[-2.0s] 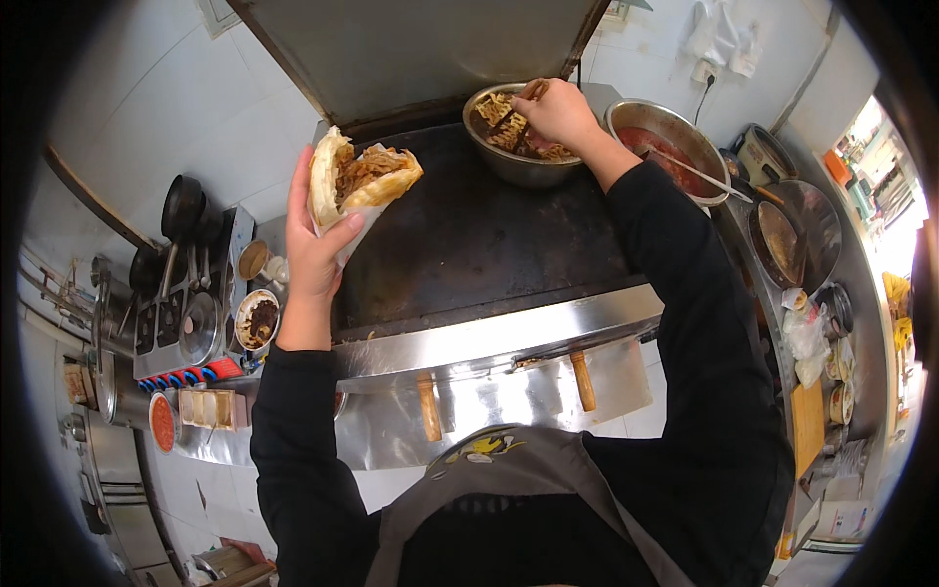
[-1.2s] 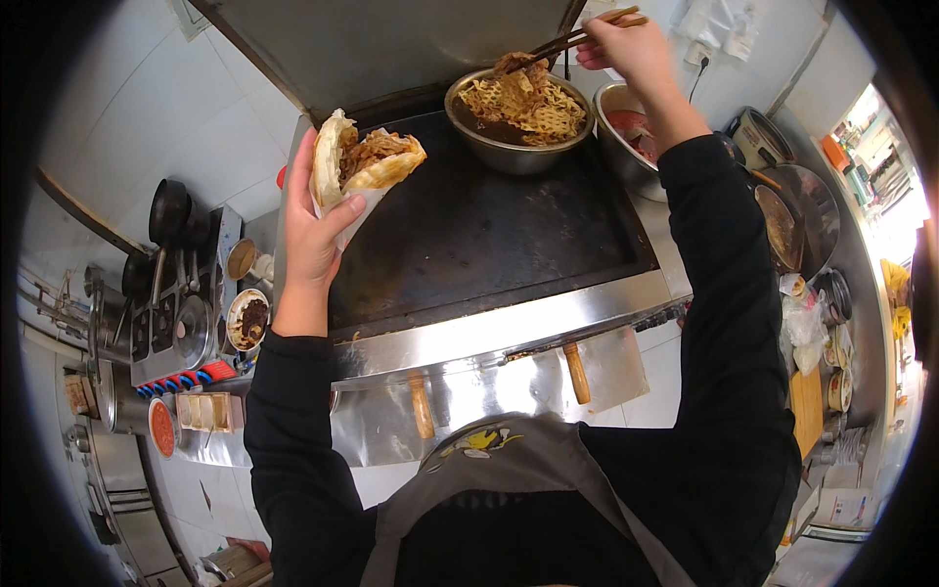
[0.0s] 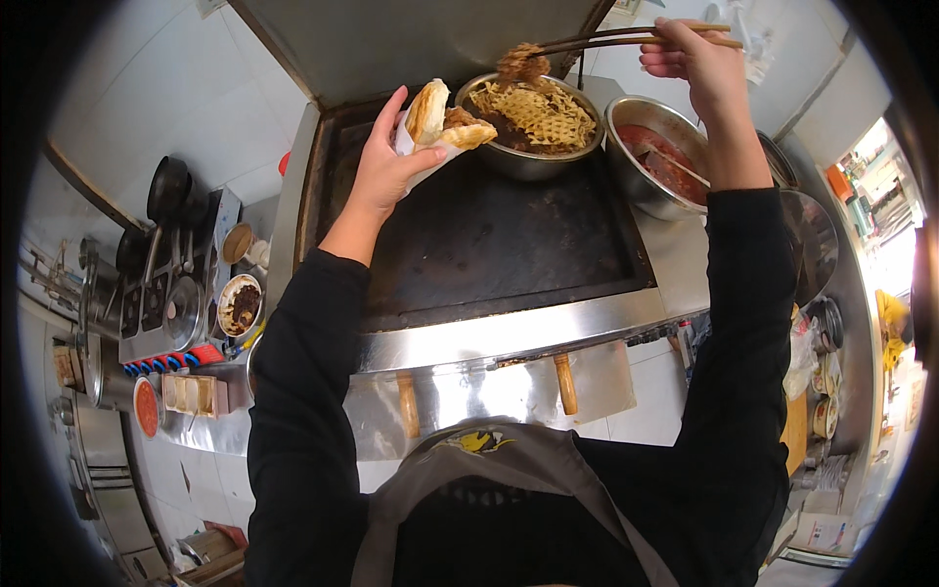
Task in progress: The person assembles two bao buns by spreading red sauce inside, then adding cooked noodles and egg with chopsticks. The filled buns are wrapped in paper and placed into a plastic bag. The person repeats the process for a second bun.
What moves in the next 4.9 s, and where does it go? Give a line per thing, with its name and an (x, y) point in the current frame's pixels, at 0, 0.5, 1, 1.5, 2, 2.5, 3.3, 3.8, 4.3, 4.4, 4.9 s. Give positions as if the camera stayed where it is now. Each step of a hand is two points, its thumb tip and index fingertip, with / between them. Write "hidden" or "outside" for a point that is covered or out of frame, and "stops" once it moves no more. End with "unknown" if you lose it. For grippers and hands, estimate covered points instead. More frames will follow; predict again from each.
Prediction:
filled bun in paper wrapper: (439, 132) (418, 133) (384, 144) (350, 155) (368, 151) (371, 152) (308, 245) (259, 378) (280, 384) (283, 388) (300, 403)
pair of long wooden chopsticks: (628, 38) (516, 77) (527, 49) (531, 71) (529, 78) (585, 42) (447, 126) (349, 239) (367, 258) (374, 257) (416, 286)
large clump of sauce-soaked lattice noodles: (521, 65) (419, 119) (393, 130) (357, 141) (374, 138) (378, 136) (324, 233) (291, 352) (297, 354) (298, 356) (319, 371)
small clump of sauce-soaked noodles: hidden hidden hidden hidden (489, 109) (498, 67) (298, 226) hidden hidden hidden hidden
left hand: (442, 154)/(408, 93) (423, 163)/(380, 89) (391, 176)/(349, 100) (357, 190)/(311, 119) (372, 186)/(329, 116) (375, 183)/(334, 113) (322, 285)/(260, 192) (293, 396)/(224, 348) (267, 400)/(270, 370) (273, 406)/(280, 370) (291, 413)/(297, 375)
right hand: (658, 20)/(652, 27) (537, 40)/(531, 50) (581, 3)/(573, 14) (539, 46)/(541, 57) (532, 49)/(540, 62) (603, 21)/(600, 29) (441, 97)/(437, 109) (291, 260)/(302, 263) (304, 272)/(314, 278) (304, 277)/(314, 283) (330, 317)/(342, 318)

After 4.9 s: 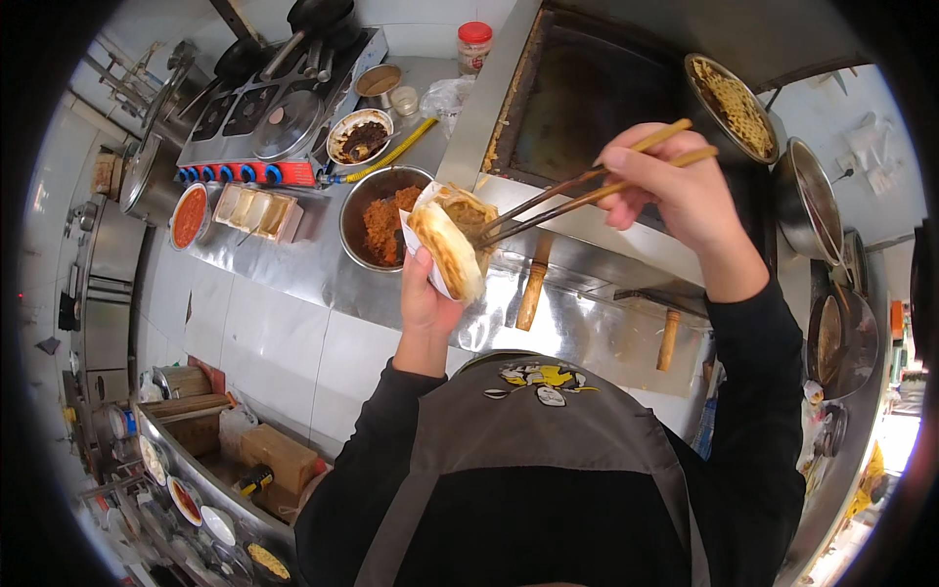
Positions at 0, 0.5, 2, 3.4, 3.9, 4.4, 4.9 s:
filled bun in paper wrapper: (449, 239) (468, 221) (743, 450) (812, 360) (831, 357) stops
pair of long wooden chopsticks: (590, 188) (620, 200) (621, 53) stops
large clump of sauce-soaked lattice noodles: (467, 220) (489, 196) hidden hidden hidden hidden hidden
left hand: (421, 250)/(434, 216) (438, 233)/(455, 207) (743, 450)/(747, 427) (823, 295)/(814, 296) (852, 179)/(851, 173) (873, 194)/(876, 194) (872, 167)/(873, 167)
right hand: (619, 152)/(616, 162) (678, 178)/(668, 180) (752, 464)/(742, 450) (812, 362)/(804, 365) (819, 393)/(811, 393) (830, 348)/(826, 345) (823, 368)/(819, 365)

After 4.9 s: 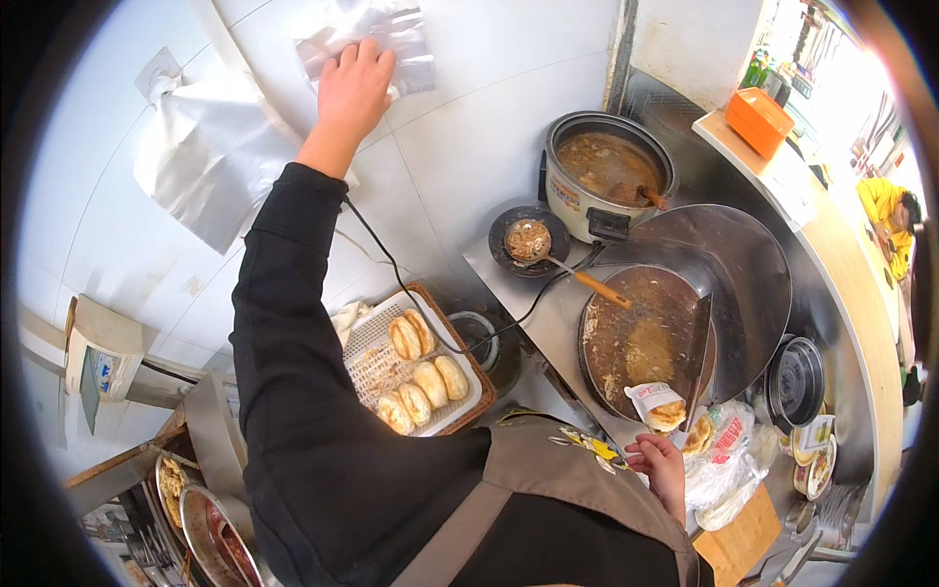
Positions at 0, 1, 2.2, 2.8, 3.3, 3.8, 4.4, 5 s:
clear plastic bag: (367, 51) (610, 320) (653, 418) (627, 433) (681, 399) (674, 393) (670, 379) (615, 440)
left hand: (375, 76)/(377, 71) (574, 276)/(569, 299) (572, 362)/(572, 355) (569, 390)/(568, 376) (608, 374)/(601, 372) (647, 388)/(640, 370) (632, 363)/(624, 362) (589, 419)/(587, 414)
right hand: (645, 443)/(639, 438) (660, 385)/(647, 394) (690, 426)/(682, 434) (686, 426)/(682, 437) (726, 408)/(733, 409) (696, 368)/(685, 371) (701, 373)/(714, 373) (668, 448)/(652, 446)

